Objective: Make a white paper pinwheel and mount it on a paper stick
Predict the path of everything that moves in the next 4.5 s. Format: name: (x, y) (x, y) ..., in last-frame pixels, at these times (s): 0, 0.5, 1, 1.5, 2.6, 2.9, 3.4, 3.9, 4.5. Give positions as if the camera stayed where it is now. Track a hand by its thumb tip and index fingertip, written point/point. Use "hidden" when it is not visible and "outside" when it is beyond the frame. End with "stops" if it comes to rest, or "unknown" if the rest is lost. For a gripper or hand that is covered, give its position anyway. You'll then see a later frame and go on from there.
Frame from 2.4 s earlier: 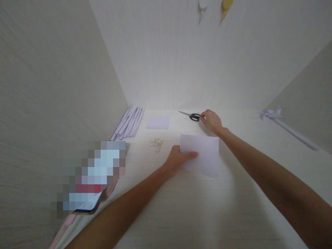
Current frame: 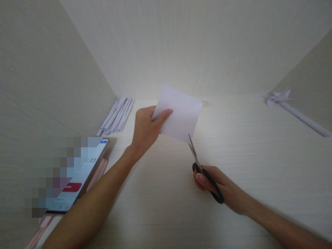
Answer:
left hand: (171, 110)/(159, 124) (174, 112)/(162, 127) (175, 113)/(163, 128) stops

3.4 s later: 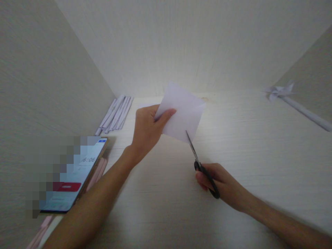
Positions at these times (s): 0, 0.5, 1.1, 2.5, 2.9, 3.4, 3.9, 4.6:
creased white paper square: (180, 113) (179, 112) (180, 112) (188, 122) (187, 122) (188, 122) (187, 122) (190, 121)
left hand: (174, 109)/(160, 125) (174, 109)/(159, 125) (174, 111)/(160, 126) (182, 116)/(168, 132) (181, 116)/(168, 132) (182, 117)/(169, 133) (182, 117)/(168, 132) (181, 123)/(175, 136)

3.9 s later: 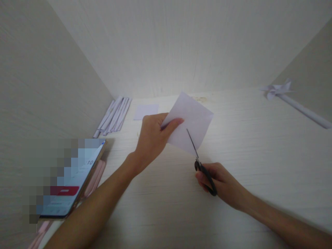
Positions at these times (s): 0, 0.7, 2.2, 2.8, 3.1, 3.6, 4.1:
creased white paper square: (187, 123) (191, 122) (182, 108) stops
left hand: (182, 118)/(169, 133) (181, 124)/(175, 137) (184, 120)/(182, 113) (184, 120)/(182, 113) (184, 120)/(182, 113) (184, 121)/(183, 118) (184, 121)/(182, 118)

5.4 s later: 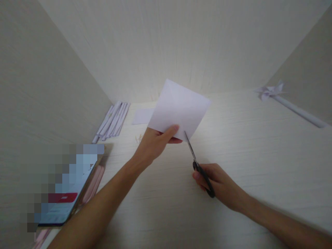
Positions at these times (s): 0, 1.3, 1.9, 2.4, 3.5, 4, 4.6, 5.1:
creased white paper square: (179, 111) (182, 115) (186, 119) (188, 121) (187, 124) (187, 125) (175, 114) (176, 113)
left hand: (180, 125)/(179, 118) (184, 128)/(184, 127) (187, 132)/(188, 132) (188, 133)/(189, 134) (174, 123)/(172, 127) (187, 141)/(185, 129) (180, 126)/(177, 116) (182, 128)/(179, 118)
right hand: (190, 174)/(204, 186) (190, 172)/(202, 185) (192, 171)/(203, 185) (192, 171)/(203, 185) (190, 170)/(203, 184) (193, 166)/(203, 182) (192, 170)/(203, 184) (192, 173)/(203, 184)

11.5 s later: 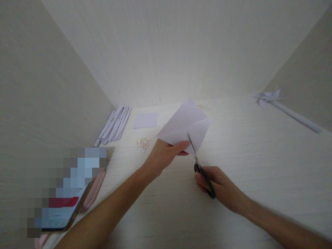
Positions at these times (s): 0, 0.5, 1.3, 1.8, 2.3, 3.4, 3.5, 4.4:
creased white paper square: (187, 127) (187, 127) (187, 127) (188, 127) (186, 127) (194, 133) (192, 131) (176, 117)
left hand: (192, 142)/(189, 132) (191, 142)/(188, 129) (192, 143)/(190, 136) (192, 143)/(190, 136) (187, 137)/(184, 133) (191, 147)/(190, 140) (190, 144)/(187, 138) (183, 131)/(180, 127)
right hand: (191, 176)/(203, 187) (190, 177)/(204, 187) (191, 175)/(203, 187) (191, 175)/(203, 186) (190, 175)/(203, 186) (194, 169)/(204, 185) (195, 168)/(204, 186) (191, 179)/(204, 190)

